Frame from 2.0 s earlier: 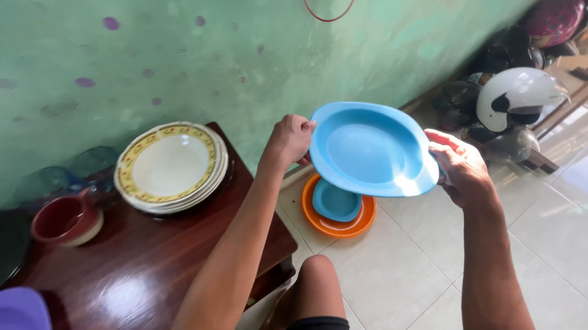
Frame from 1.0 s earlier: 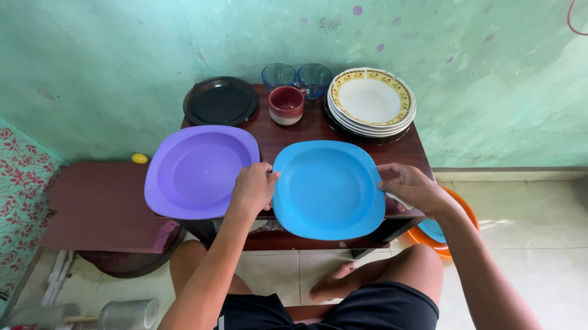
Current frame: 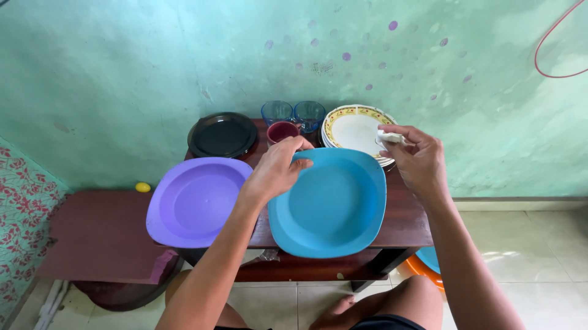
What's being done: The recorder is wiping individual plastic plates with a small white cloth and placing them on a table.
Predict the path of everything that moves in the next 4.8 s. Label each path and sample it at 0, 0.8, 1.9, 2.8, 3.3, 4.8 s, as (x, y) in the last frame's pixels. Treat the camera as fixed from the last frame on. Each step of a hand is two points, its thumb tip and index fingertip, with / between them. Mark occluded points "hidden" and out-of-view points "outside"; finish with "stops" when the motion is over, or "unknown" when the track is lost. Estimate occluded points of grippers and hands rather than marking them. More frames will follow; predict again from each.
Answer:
light blue plastic plate: (327, 203) (329, 168) (357, 175) (315, 171) (309, 174) (304, 175)
small white cloth: (390, 138) (350, 140) (392, 150) (329, 127) (324, 130) (342, 142)
left hand: (312, 162)/(307, 151) (315, 141)/(315, 134) (354, 157)/(347, 146) (311, 128)/(298, 145) (318, 131)/(297, 147) (330, 145)/(318, 135)
right hand: (388, 141)/(382, 128) (356, 144)/(352, 138) (392, 150)/(381, 142) (337, 133)/(335, 117) (329, 134)/(327, 125) (337, 144)/(333, 127)

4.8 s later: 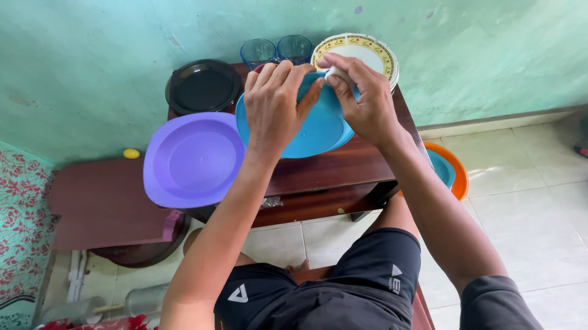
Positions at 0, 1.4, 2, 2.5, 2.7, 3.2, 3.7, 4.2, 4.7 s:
light blue plastic plate: (299, 116) (302, 125) (299, 130) (299, 118) (300, 121) (301, 117) (302, 113) (297, 110) (293, 107)
small white cloth: (336, 74) (330, 91) (323, 88) (336, 80) (340, 84) (349, 81) (326, 80) (326, 59) (319, 63)
left hand: (323, 79)/(309, 69) (307, 95)/(298, 94) (314, 92)/(303, 97) (303, 86)/(293, 86) (302, 88)/(294, 88) (296, 83)/(287, 86) (302, 80)/(289, 88) (294, 80)/(288, 85) (291, 77)/(282, 89)
right hand: (330, 78)/(325, 57) (330, 96)/(321, 77) (327, 95)/(313, 76) (331, 83)/(330, 68) (334, 87)/(331, 71) (344, 82)/(347, 67) (322, 88)/(330, 80) (327, 57)/(330, 53) (317, 66)/(319, 62)

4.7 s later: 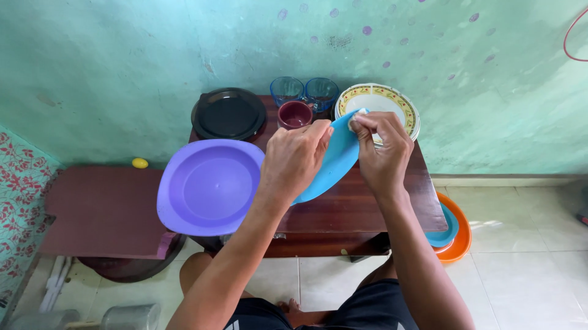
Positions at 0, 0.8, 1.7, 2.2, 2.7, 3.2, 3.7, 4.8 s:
light blue plastic plate: (328, 156) (331, 161) (336, 160) (340, 159) (334, 161) (335, 163) (320, 170) (340, 171)
small white cloth: (358, 118) (353, 128) (355, 128) (365, 128) (361, 129) (370, 131) (342, 141) hidden
left hand: (332, 129)/(321, 138) (337, 137)/(323, 141) (342, 133)/(335, 132) (345, 132)/(333, 138) (340, 140)/(328, 144) (339, 138)/(331, 139) (333, 143)/(325, 140) (357, 138)/(356, 133)
right hand: (356, 121)/(359, 118) (348, 130)/(355, 128) (351, 132)/(357, 131) (361, 129)/(368, 128) (360, 129)/(364, 129) (370, 132)/(371, 134) (346, 139)/(344, 130) (385, 152)/(384, 146)

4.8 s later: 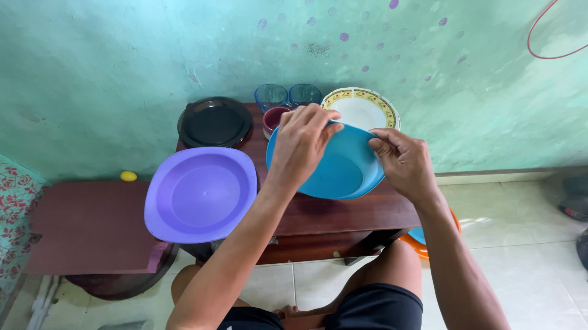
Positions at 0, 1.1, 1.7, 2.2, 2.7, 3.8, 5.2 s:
light blue plastic plate: (326, 160) (323, 164) (306, 162) (302, 159) (311, 157) (312, 155) (310, 159)
small white cloth: hidden (357, 125) (347, 131) (346, 128) (331, 132) (348, 124) (355, 133)
left hand: (341, 127)/(339, 122) (347, 125)/(342, 119) (302, 133)/(292, 127) (289, 132)/(276, 128) (313, 133)/(297, 128) (307, 128)/(293, 127) (296, 128)/(283, 127)
right hand: (371, 140)/(370, 134) (358, 122)/(348, 104) (355, 131)/(338, 114) (351, 126)/(345, 112) (337, 130)/(329, 117) (346, 122)/(346, 110) (356, 131)/(352, 122)

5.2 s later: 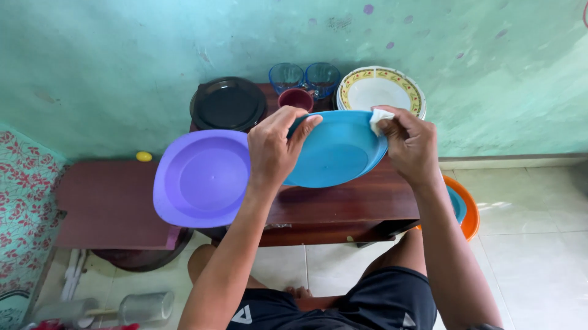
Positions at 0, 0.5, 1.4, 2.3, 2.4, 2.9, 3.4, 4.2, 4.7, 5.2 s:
light blue plastic plate: (332, 148) (330, 145) (329, 150) (341, 149) (347, 150) (336, 155) (343, 163) (346, 151) (346, 187) (344, 151)
small white cloth: (380, 120) (375, 114) (385, 144) (385, 132) (380, 126) (401, 147) (407, 149) (359, 120) (387, 148) (415, 120)
left hand: (319, 116)/(305, 114) (308, 119)/(295, 121) (338, 115)/(313, 120) (326, 119)/(322, 114) (343, 120)/(337, 115) (374, 125)/(358, 119) (341, 121)/(326, 117) (334, 115)/(324, 121) (316, 141)/(318, 150) (307, 116)/(306, 119)
right hand: (381, 119)/(376, 109) (370, 115)/(371, 96) (379, 144)/(383, 131) (382, 133)/(383, 119) (379, 126)/(376, 111) (395, 146)/(396, 136) (404, 145)/(405, 136) (360, 122)/(352, 106) (389, 148)/(384, 141) (429, 127)/(411, 105)

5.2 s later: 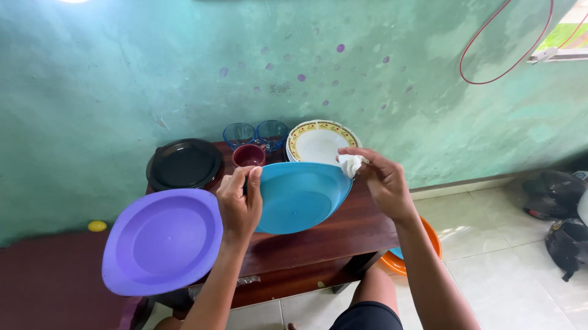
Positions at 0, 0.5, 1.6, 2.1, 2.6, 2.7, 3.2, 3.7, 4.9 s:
light blue plastic plate: (296, 196) (293, 197) (299, 215) (297, 227) (290, 220) (291, 218) (291, 238) (293, 217) (315, 194)
small white cloth: (351, 164) (364, 145) (331, 147) (344, 148) (328, 157) (330, 161) (330, 157) (332, 161) (342, 166)
left hand: (259, 169)/(259, 172) (276, 141)/(274, 162) (311, 149)/(307, 128) (316, 150)/(322, 123) (316, 148)/(310, 152) (320, 152)/(312, 156) (318, 160)/(311, 160) (315, 164)/(323, 157) (278, 148)/(278, 174)
right hand: (363, 168)/(346, 152) (377, 140)/(368, 130) (345, 145)/(345, 137) (356, 144)/(346, 134) (353, 151)/(338, 129) (332, 159)/(333, 129) (342, 151)/(332, 140) (334, 153)/(337, 132) (344, 163)/(339, 154)

